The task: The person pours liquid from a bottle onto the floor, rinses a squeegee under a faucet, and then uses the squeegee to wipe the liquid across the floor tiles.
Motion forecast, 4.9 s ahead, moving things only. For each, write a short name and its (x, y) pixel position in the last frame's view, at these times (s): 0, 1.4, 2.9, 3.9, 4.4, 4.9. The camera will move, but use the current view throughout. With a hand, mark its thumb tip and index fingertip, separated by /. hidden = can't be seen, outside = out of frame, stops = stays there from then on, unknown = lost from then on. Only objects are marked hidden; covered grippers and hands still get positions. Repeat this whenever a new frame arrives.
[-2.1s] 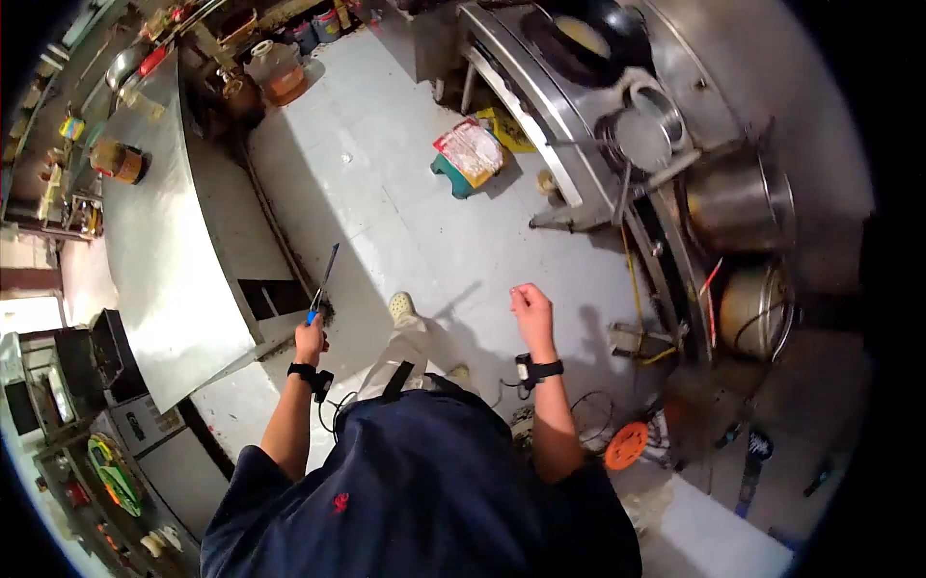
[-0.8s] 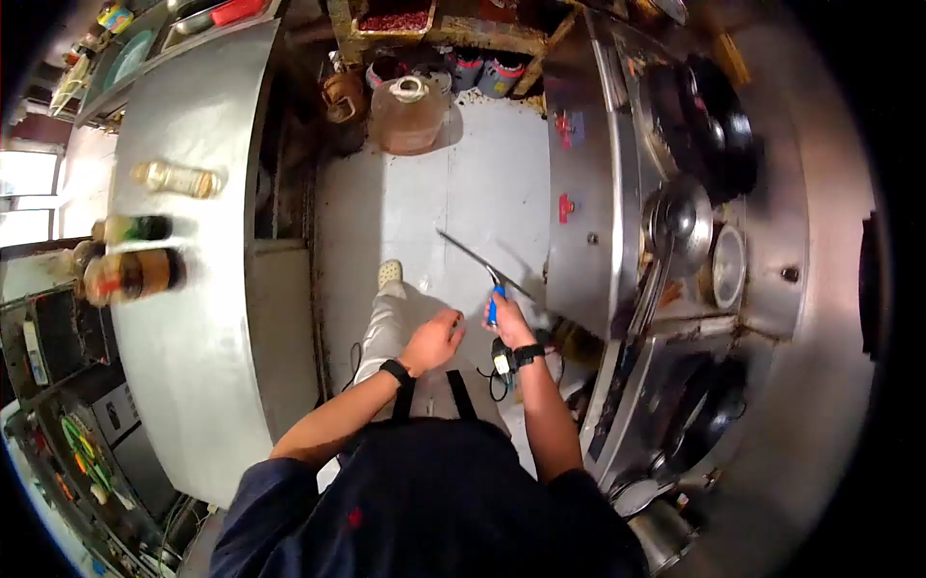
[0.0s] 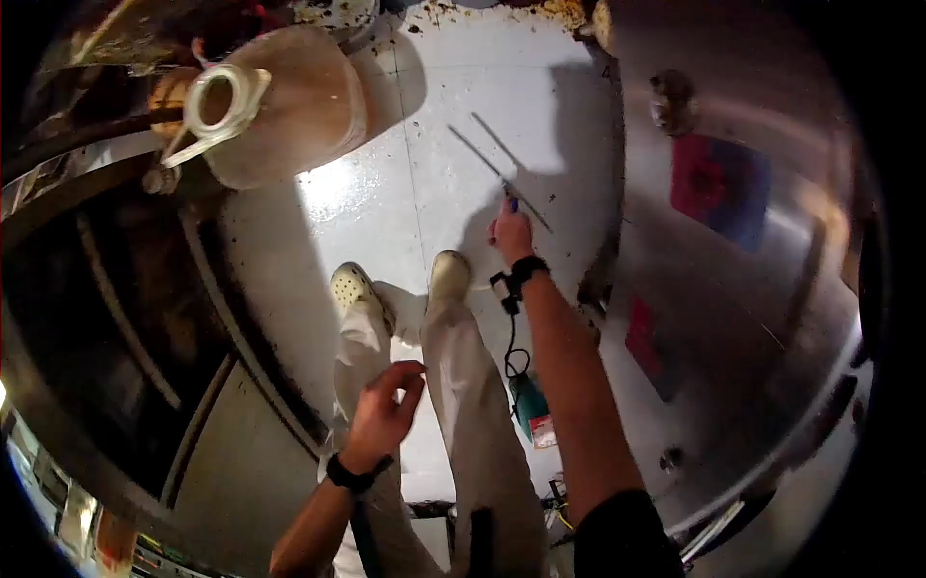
metal squeegee with blue handle: (503, 182) (521, 152) (423, 162) (493, 236) (332, 201) (368, 239)
left hand: (418, 382)/(420, 369) (431, 331)/(432, 322) (427, 377)/(431, 364) (413, 411)/(424, 397) (368, 413)/(369, 403) (370, 411)/(377, 398)
right hand: (500, 199)/(494, 216) (490, 175)/(499, 173) (409, 179)/(420, 186) (448, 239)/(458, 237) (320, 213)/(330, 216) (376, 250)/(388, 243)

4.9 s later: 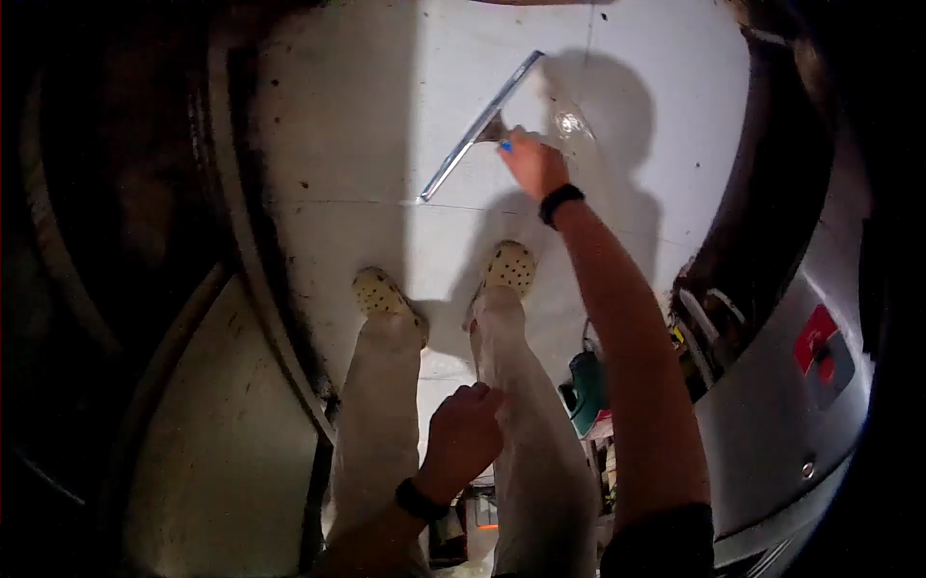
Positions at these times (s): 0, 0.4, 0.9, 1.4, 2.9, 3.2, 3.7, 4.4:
metal squeegee with blue handle: (489, 129) (612, 193) (569, 93) (388, 131) (408, 227) (568, 242) (552, 293) (375, 297)
left hand: (486, 419)/(503, 398) (459, 411)/(485, 393) (439, 422)/(458, 402) (467, 433)/(475, 418) (448, 463)/(459, 454) (437, 454)/(453, 444) (427, 469)/(439, 464) (422, 480)/(427, 473)
right hand: (502, 148)/(517, 143) (593, 211)/(601, 213) (537, 100)/(534, 109) (406, 140)/(422, 133) (422, 241)/(433, 233) (567, 260)/(575, 264) (511, 299)/(527, 292) (382, 308)/(396, 302)

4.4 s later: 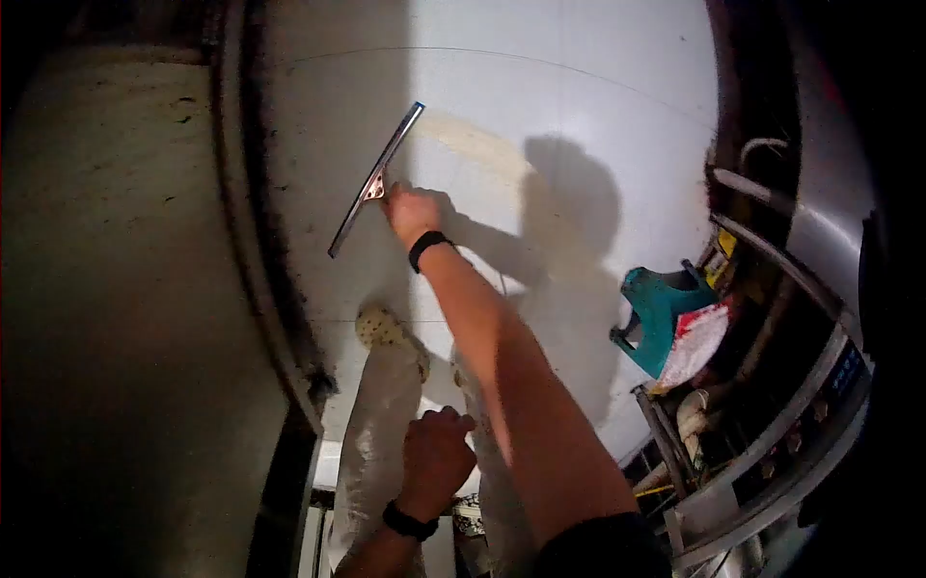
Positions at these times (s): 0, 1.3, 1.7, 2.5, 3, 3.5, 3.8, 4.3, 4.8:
metal squeegee with blue handle: (376, 185) (400, 216) (426, 252) (578, 307) (457, 288) (416, 323) (505, 329) (561, 365) (560, 401)
left hand: (457, 438)/(463, 426) (457, 469)/(454, 461) (484, 482)/(483, 479) (451, 491)/(458, 481) (446, 503)/(451, 494) (455, 516)/(459, 505) (460, 518)/(467, 508) stops
right hand: (386, 198)/(403, 194) (381, 237)/(392, 238) (432, 269)/(447, 260) (559, 326)/(567, 315) (443, 297)/(432, 306) (423, 336)/(438, 330) (505, 343)/(518, 342) (557, 377)/(561, 379) (552, 409)/(550, 412)

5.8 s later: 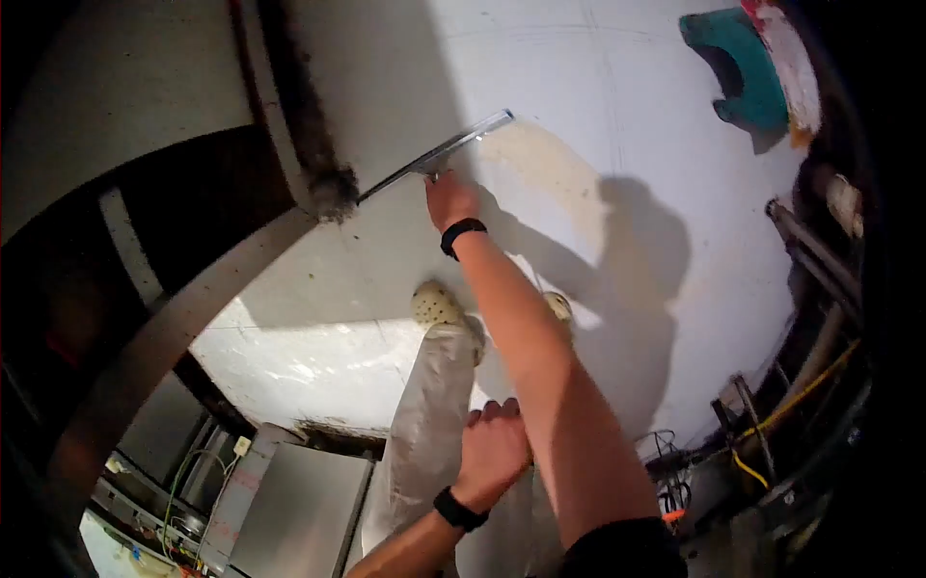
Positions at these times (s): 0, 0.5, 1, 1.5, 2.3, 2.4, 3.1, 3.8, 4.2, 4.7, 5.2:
metal squeegee with blue handle: (431, 162) (620, 201) (619, 261) (598, 148) (703, 315) (676, 336) (652, 215) (697, 316) (666, 354) (621, 194) (582, 230)
left hand: (528, 433)/(522, 421) (544, 453)/(549, 449) (536, 463)/(539, 459) (519, 451)/(528, 445) (549, 452)/(558, 448) (554, 458)/(562, 455) (536, 473)/(536, 467) (546, 472)/(553, 469) (540, 477)/(544, 476) (537, 487)/(546, 482) (527, 487)/(534, 485)
right hand: (427, 179)/(442, 188) (616, 223)/(630, 228) (607, 264)/(601, 275) (598, 162)/(610, 169) (691, 320)/(691, 326) (671, 332)/(663, 336) (641, 218)/(637, 223) (692, 323)/(688, 322) (658, 353)/(650, 354) (607, 196)/(598, 201) (575, 245)/(582, 250)

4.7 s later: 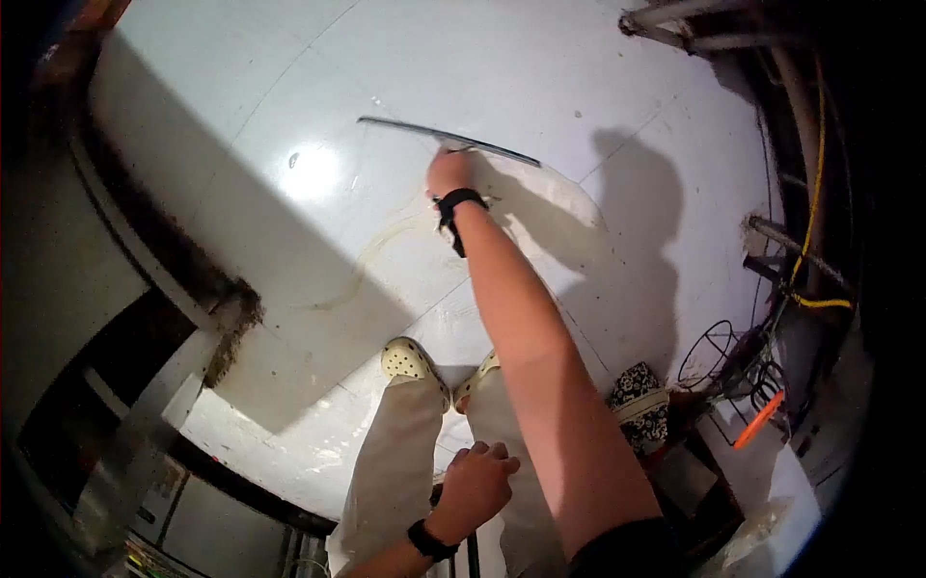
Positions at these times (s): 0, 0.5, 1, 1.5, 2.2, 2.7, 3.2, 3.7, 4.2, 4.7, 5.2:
metal squeegee with blue handle: (453, 142) (435, 200) (599, 233) (572, 300) (383, 255) (511, 277) (573, 364) (529, 335) (351, 289) (463, 318) (506, 395)
left hand: (497, 480)/(510, 472) (505, 483)/(516, 476) (512, 482)/(519, 480) (476, 495)/(480, 494) (466, 500)/(469, 489) (438, 506)/(449, 503) (414, 501)/(430, 501) (374, 517)/(385, 518) (368, 526)/(375, 523) (370, 534)/(380, 531) (357, 531)/(368, 532)
right hand: (436, 154)/(439, 164) (435, 218)/(453, 217) (595, 242)/(597, 257) (556, 296)/(543, 300) (372, 269)/(386, 269) (504, 288)/(511, 298) (560, 374)/(555, 373) (517, 336)/(506, 336) (343, 308)/(348, 304) (458, 332)/(474, 333) (499, 400)/(489, 406)

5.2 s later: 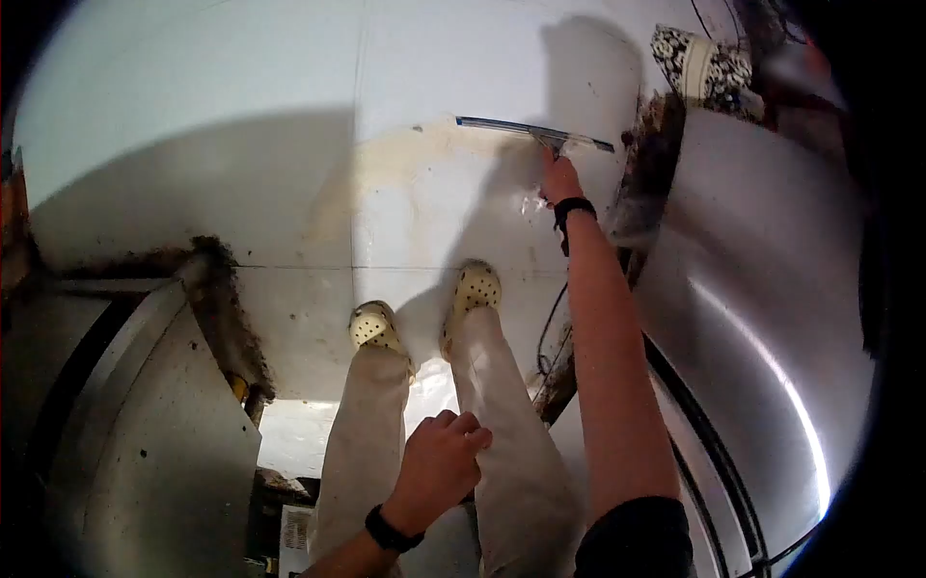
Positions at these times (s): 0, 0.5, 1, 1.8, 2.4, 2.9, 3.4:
metal squeegee with blue handle: (550, 139) (482, 177) (314, 234) (492, 263) (335, 306) (483, 297) (466, 349)
left hand: (463, 452)/(483, 444) (458, 476)/(465, 465) (461, 470)/(455, 465) (429, 486)/(433, 482) (409, 496)/(408, 491) (413, 495)/(418, 492) (400, 503)/(404, 499)
right hand: (545, 147)/(547, 172) (467, 180)/(457, 186) (315, 248)/(331, 246) (471, 277)/(473, 285) (335, 321)/(342, 313) (478, 309)/(492, 312) (446, 366)/(456, 352)

